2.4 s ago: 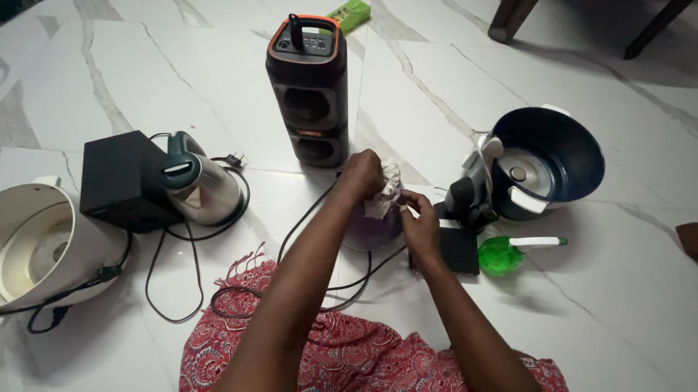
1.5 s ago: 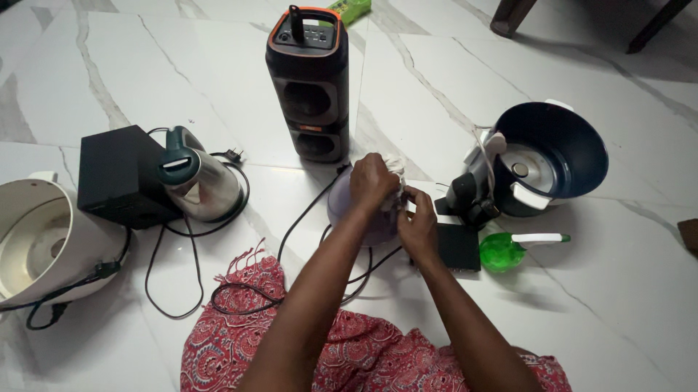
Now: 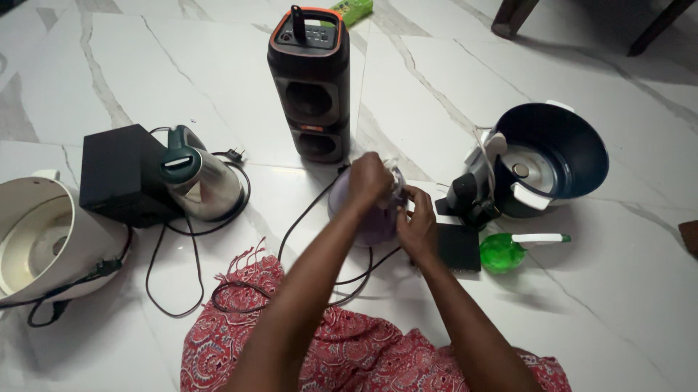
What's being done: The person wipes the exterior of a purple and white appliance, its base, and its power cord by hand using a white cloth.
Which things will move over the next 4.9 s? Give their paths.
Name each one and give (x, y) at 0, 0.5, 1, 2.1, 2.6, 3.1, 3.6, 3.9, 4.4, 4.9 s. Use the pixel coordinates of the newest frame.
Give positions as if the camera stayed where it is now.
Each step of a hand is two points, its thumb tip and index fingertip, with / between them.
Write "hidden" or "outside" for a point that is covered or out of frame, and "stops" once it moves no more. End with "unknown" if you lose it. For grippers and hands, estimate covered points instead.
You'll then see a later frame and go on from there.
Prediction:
white cloth: (390, 183) (383, 173) (396, 186) (376, 175) (416, 199) (407, 216) (411, 206) (412, 206) (416, 209) hidden
purple and white blender base: (368, 211) (367, 206) (367, 206) (367, 206) (367, 206) (367, 206) (374, 201) (378, 201) (371, 201) (369, 204)
black power cord with plug: (240, 298) (240, 298) (240, 298) (240, 298) (240, 298) (240, 298) (240, 298) (240, 298) (240, 298) (309, 286)
left hand: (385, 169)/(379, 169) (369, 166)/(374, 157) (390, 180)/(394, 177) (377, 181)/(372, 159) (408, 213)/(417, 197) (410, 191)/(405, 173) (361, 165)/(360, 162) (376, 164)/(366, 155) (367, 165)/(356, 161) (331, 221)/(326, 215)
right hand: (400, 207)/(406, 187) (409, 192)/(414, 177) (399, 200)/(413, 171) (425, 190)/(433, 177) (424, 194)/(425, 183) (416, 194)/(410, 196) (430, 190)/(427, 186) (430, 188)/(427, 185) (432, 191)/(430, 188) (411, 216)/(418, 205)

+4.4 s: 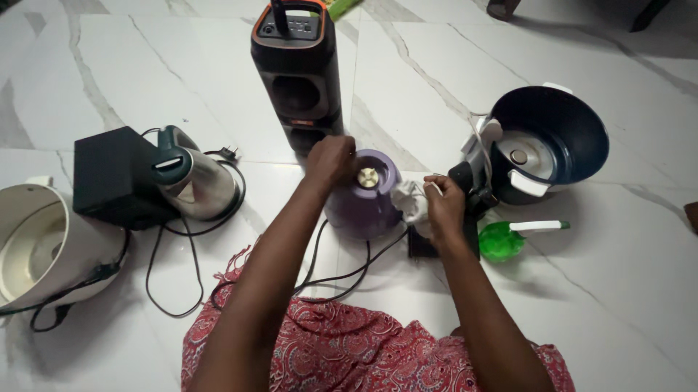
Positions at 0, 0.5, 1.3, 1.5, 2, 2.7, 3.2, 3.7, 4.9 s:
white cloth: (411, 204) hidden hidden hidden (445, 245) hidden hidden (427, 195) (433, 202)
purple and white blender base: (364, 197) (364, 200) (376, 189) (383, 184) (383, 177) (387, 175) (384, 183) (401, 172) (386, 179)
black power cord with plug: (305, 285) (306, 284) (323, 275) (323, 275) (319, 257) (322, 256) (315, 253) (303, 247) (303, 247)
left hand: (360, 160)/(349, 156) (327, 217)/(323, 212) (372, 171)/(358, 169) (379, 157)/(369, 156) (342, 168)/(339, 164) (325, 213)/(324, 207) (315, 221)/(311, 218) (290, 214)/(286, 211) (334, 247)/(325, 243)
right hand: (427, 185)/(425, 182) (406, 210)/(413, 199) (396, 224)/(406, 223) (396, 230)/(403, 229) (399, 217)/(410, 204) (390, 203)/(393, 171) (397, 217)/(396, 189) (408, 199)/(425, 172) (435, 198)/(444, 186)

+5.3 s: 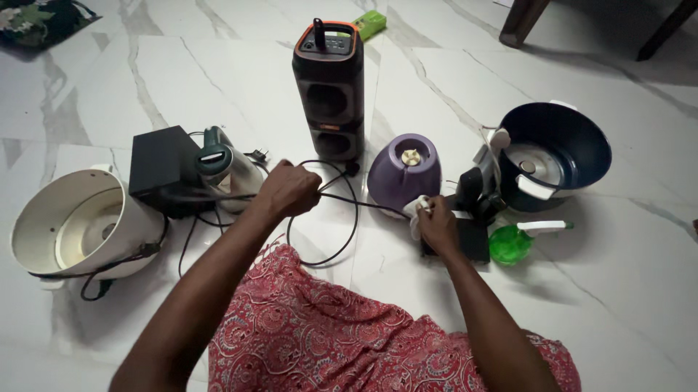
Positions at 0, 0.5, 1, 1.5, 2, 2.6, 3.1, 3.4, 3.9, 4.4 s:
white cloth: (417, 212) (400, 217) (376, 208) (394, 207) (404, 198) (402, 210) (418, 196) (409, 195) (419, 189) (476, 168)
black power cord with plug: (294, 196) (305, 193) (288, 214) (349, 30) (231, 52) (265, 119) (287, 111) (285, 89) (337, 124) (370, 86)
left hand: (314, 193)/(304, 197) (335, 188)/(328, 184) (364, 183)/(379, 172) (314, 34)/(338, 22) outside (299, 59)/(308, 65) (283, 40)/(281, 35) outside (367, 154)/(383, 151) (357, 134)/(354, 137)
right hand: (419, 207)/(430, 206) (405, 225)/(400, 212) (383, 212)/(381, 197) (398, 210)/(398, 197) (411, 209)/(410, 197) (400, 216)/(401, 207) (416, 191)/(416, 187) (410, 192)/(408, 185) (423, 190)/(419, 180) (468, 176)/(481, 160)

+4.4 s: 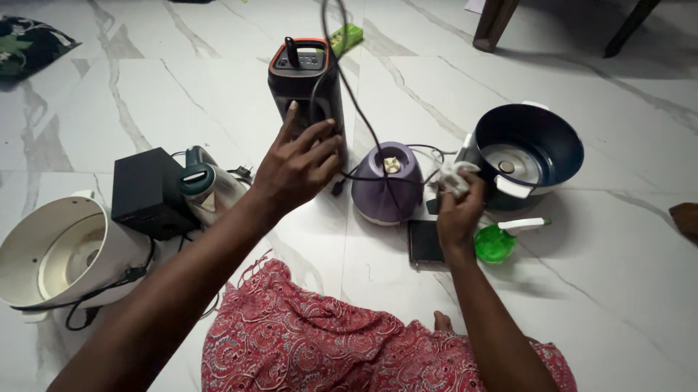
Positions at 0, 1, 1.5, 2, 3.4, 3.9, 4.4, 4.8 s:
white cloth: (455, 179) (450, 176) (412, 190) (403, 232) (401, 207) (390, 213) (422, 199) (427, 224)
black power cord with plug: (338, 109) (350, 141) (399, 146) (402, 159) (247, 175) (235, 176) (244, 186) (245, 185)
left hand: (331, 156)/(328, 158) (317, 165)/(320, 137) (388, 228)/(380, 233) (375, 194)/(368, 181) (126, 149)/(154, 155) (107, 138)/(137, 141) (127, 93)/(173, 132) (158, 94)/(163, 139)
right hand: (447, 187)/(458, 171) (449, 181)/(452, 170) (406, 196)/(410, 191) (405, 222)/(400, 208) (404, 207)/(402, 195) (400, 221)/(395, 210) (436, 205)/(428, 200) (426, 211)/(435, 223)

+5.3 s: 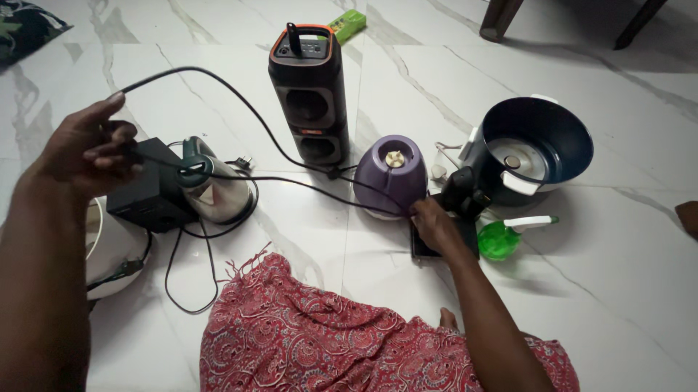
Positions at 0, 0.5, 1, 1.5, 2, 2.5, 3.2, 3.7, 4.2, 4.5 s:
white cloth: (443, 202) (458, 181) (441, 164) (454, 155) (419, 167) (442, 175) (432, 173) (425, 188) (449, 175) (464, 174)
black power cord with plug: (234, 136) (235, 98) (327, 243) (353, 230) (363, 256) (371, 269) (366, 249) (299, 248) stops
left hand: (120, 98)/(116, 142) (180, 163)/(181, 190) (289, 186)/(284, 186) (309, 161)/(307, 154) (365, 142)/(365, 172) (423, 152)/(426, 137) (381, 114)/(381, 113) (417, 202)/(412, 199) (406, 246)/(401, 239) (368, 239)/(372, 236)
right hand: (415, 216)/(414, 210) (457, 173)/(452, 167) (453, 161)/(453, 159) (462, 162)/(455, 146) (427, 187)/(415, 172) (473, 166)/(463, 163) (445, 168)/(442, 168) (434, 178)/(429, 168) (449, 167)/(457, 149) (472, 152)/(503, 130)

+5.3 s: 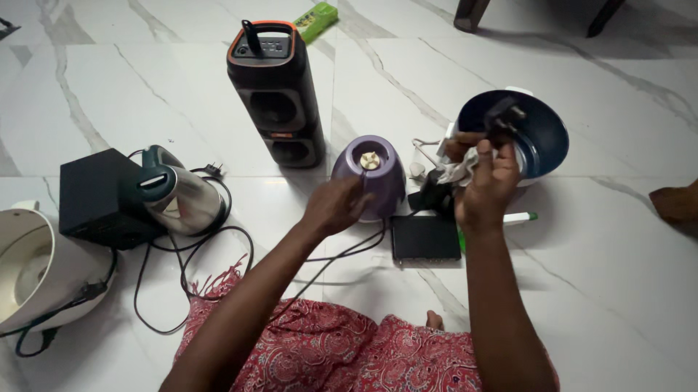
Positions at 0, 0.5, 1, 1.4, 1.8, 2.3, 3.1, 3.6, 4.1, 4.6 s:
white cloth: (460, 169) (413, 168) (436, 174) (393, 180) (399, 193) (404, 182) (409, 180) (401, 172) (398, 178) (398, 178)
black power cord with plug: (305, 267) (266, 272) (265, 274) (271, 267) (271, 268) (270, 269) stops
left hand: (370, 200)/(359, 195) (409, 152)/(413, 167) (386, 168)/(377, 168) (399, 193)/(398, 176) (400, 206)/(394, 193) (400, 205)/(396, 196) (390, 179)/(390, 178) (388, 182)/(388, 178) (386, 189)/(386, 191) (387, 185)/(389, 184)
right hand: (484, 140)/(480, 134) (423, 165)/(420, 150) (441, 176)/(452, 152) (410, 188)/(405, 177) (408, 201)/(395, 196) (421, 191)/(406, 180) (414, 186)/(417, 176) (410, 181)/(403, 167) (412, 188)/(399, 172) (409, 189)/(398, 171)

